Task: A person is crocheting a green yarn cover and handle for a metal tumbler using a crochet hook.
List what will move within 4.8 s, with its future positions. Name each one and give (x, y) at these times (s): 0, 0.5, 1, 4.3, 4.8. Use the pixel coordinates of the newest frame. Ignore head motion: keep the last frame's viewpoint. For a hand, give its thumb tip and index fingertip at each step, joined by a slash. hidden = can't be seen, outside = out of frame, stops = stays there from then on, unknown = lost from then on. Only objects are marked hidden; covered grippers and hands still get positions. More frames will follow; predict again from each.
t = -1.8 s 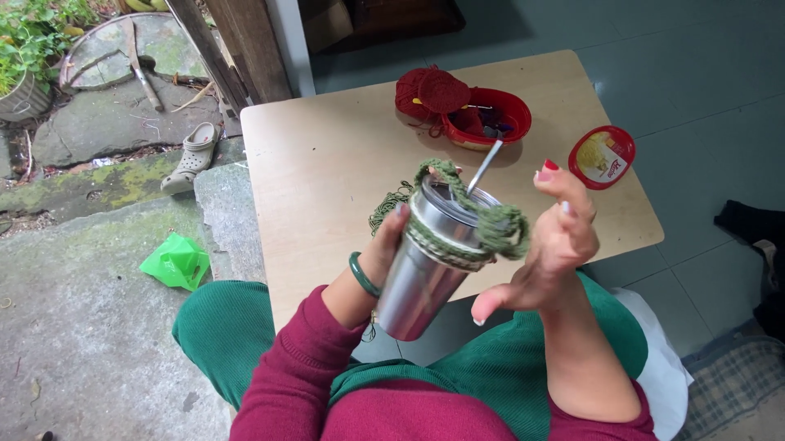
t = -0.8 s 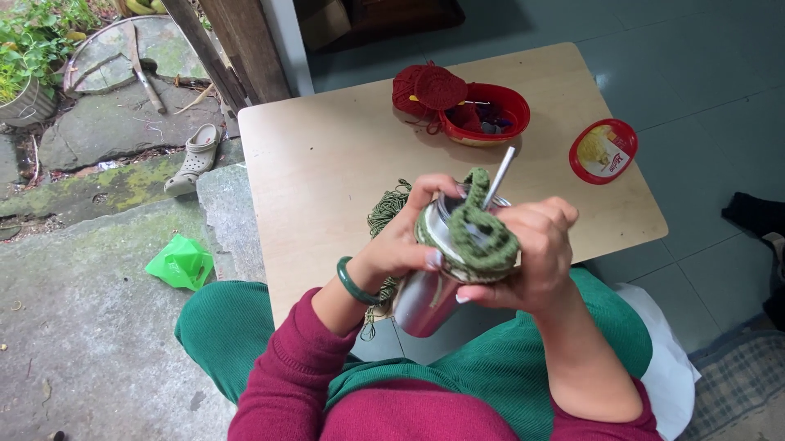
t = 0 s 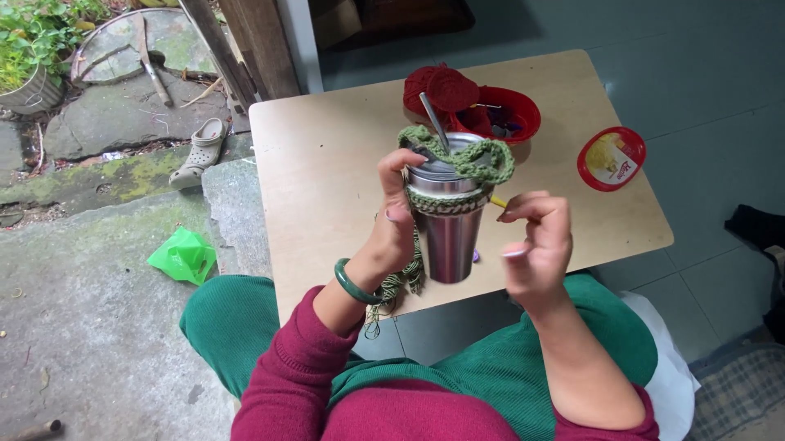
steel tumbler with lid and straw: (450, 211) (459, 203) (426, 194) hidden hidden
green crocheted tumbler holder with strap: (454, 184) (469, 197) (434, 198) hidden hidden
left hand: (391, 221)/(425, 161) (476, 232)/(433, 183) (436, 224)/(397, 151) (395, 218)/(384, 219) (403, 243)/(364, 150)
right hand: (512, 257)/(511, 216) (513, 206)/(517, 179) (493, 242)/(496, 203) unknown

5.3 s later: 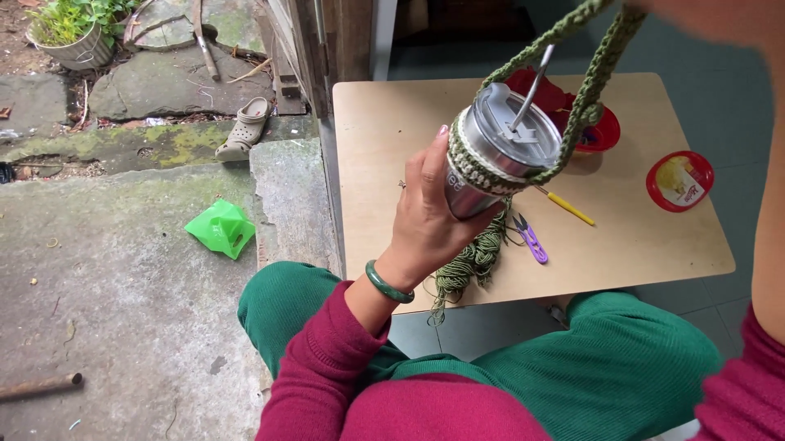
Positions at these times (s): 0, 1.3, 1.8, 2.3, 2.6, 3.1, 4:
steel tumbler with lid and straw: (497, 149) (488, 149) (480, 149) (485, 158) (479, 187) (484, 163) (497, 167)
green crocheted tumbler holder with strap: (509, 179) (487, 128) (479, 143) (489, 136) (490, 130) (490, 154) (497, 154)
left hand: (500, 208)/(442, 131) (479, 186)/(450, 143) (476, 198)/(442, 126) (459, 218)/(459, 138) (458, 224)/(466, 142) (456, 215)/(455, 137) (461, 193)/(466, 143)

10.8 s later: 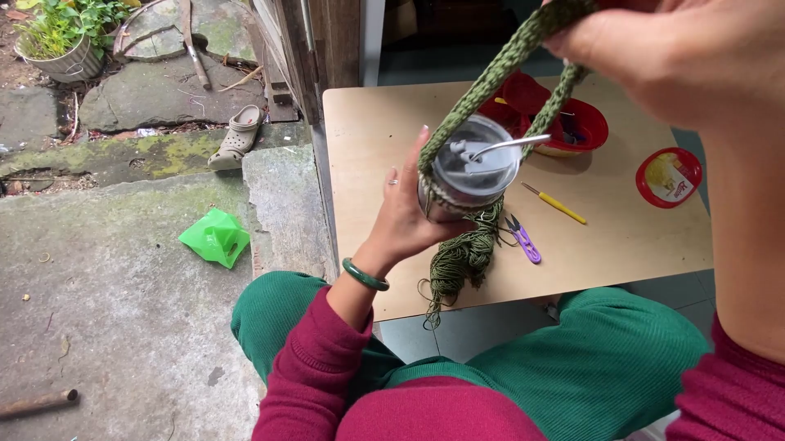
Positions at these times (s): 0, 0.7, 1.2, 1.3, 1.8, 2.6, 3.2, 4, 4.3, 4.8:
steel tumbler with lid and straw: (464, 174) (447, 164) (483, 204) (504, 214) (528, 211) (497, 181) (555, 215) (639, 161) (631, 153) (620, 152)
green crocheted tumbler holder with strap: (456, 123) (455, 204) (481, 230) (492, 246) (523, 231) (472, 238) (478, 263) (465, 200) (456, 190) (453, 208)
left hand: (473, 231)/(423, 134) (459, 209)/(399, 144) (426, 193)/(487, 195) (448, 229)/(481, 199) (506, 284)/(485, 222) (497, 241)/(455, 155) (485, 280)/(485, 208) (428, 225)/(438, 171) (423, 214)/(428, 162) (436, 203)/(428, 167)
right hand: (547, 35)/(561, 28) (505, 284)/(481, 260) (553, 234)/(545, 154) (545, 264)/(533, 153) (577, 225)/(546, 141) (496, 242)/(511, 192) (552, 252)/(646, 145) (617, 162)/(691, 151) (605, 153)/(677, 136) (594, 155)/(660, 132)

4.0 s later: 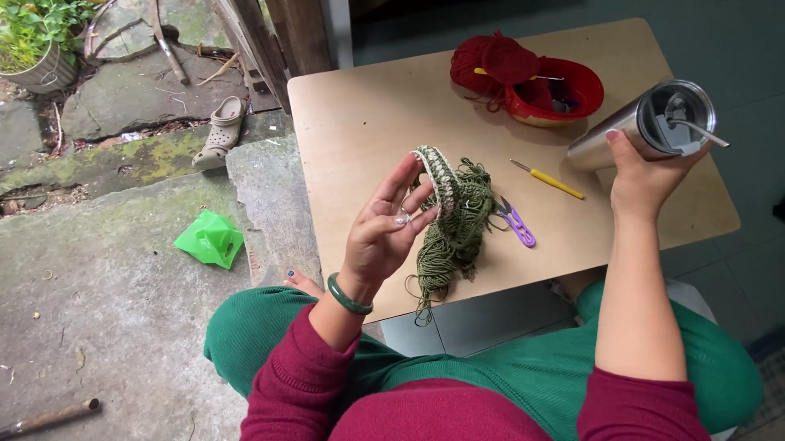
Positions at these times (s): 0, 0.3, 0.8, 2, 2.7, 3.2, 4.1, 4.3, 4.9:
steel tumbler with lid and straw: (638, 129) (629, 119) (616, 118) (623, 114) stops
green crocheted tumbler holder with strap: (444, 191) (434, 181) (433, 200) (409, 208) (439, 209) (469, 233) (478, 270) (470, 273) (476, 268)
yellow crochet hook: (551, 181) (551, 181) (551, 181) (537, 173) (537, 236) (520, 236) (549, 230) (557, 229) (553, 222)
left hand: (405, 223)/(413, 161) (399, 212)/(401, 152) (413, 198)/(403, 156) (391, 197)/(386, 165) (392, 184)/(426, 156) (432, 206)/(451, 175) (476, 244)/(491, 228) (473, 235)/(485, 236) (477, 235)/(484, 232)
right hand: (614, 130)/(698, 111) (601, 119)/(681, 95) (588, 123)/(661, 91) (539, 174)/(554, 155) (501, 225)/(496, 214) (484, 233)/(481, 234) (514, 230)/(509, 235) (517, 222)/(506, 223) (501, 209)/(492, 215)

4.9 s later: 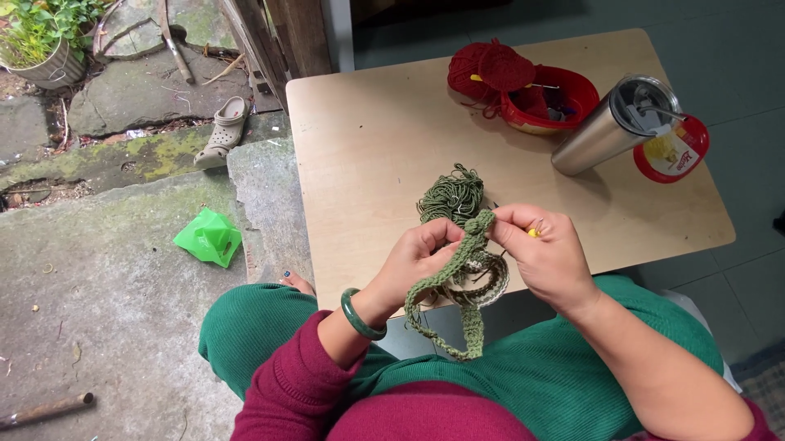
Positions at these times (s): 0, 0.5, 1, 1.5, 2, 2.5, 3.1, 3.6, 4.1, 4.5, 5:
green crocheted tumbler holder with strap: (461, 276) (437, 260) (435, 257) (432, 262) (434, 267) (436, 271) (436, 270) (432, 271) (433, 275) (432, 282) (428, 286)
yellow crochet hook: (534, 233) (511, 235) (510, 245) (480, 232) (479, 236) (479, 242) (480, 243) (481, 243) (476, 249) hidden hidden
left hand: (463, 242)/(471, 239) (448, 238)/(444, 238) (445, 235)/(446, 232) (444, 240)/(449, 232) (443, 241)/(448, 231) (442, 245)/(451, 232) (450, 246)/(455, 235) (445, 244)/(452, 235) (444, 251)/(453, 243) (446, 266)/(457, 260) (438, 268)/(450, 267)
right hand: (487, 217)/(478, 223) (466, 225)/(466, 235) (477, 242)/(481, 231) (487, 236)/(483, 233) (487, 238)/(486, 238) (489, 243)/(489, 242) (492, 243)/(489, 245) (492, 243)/(491, 248) (489, 248)/(483, 254) (479, 264)/(475, 272) (481, 261)/(480, 267)

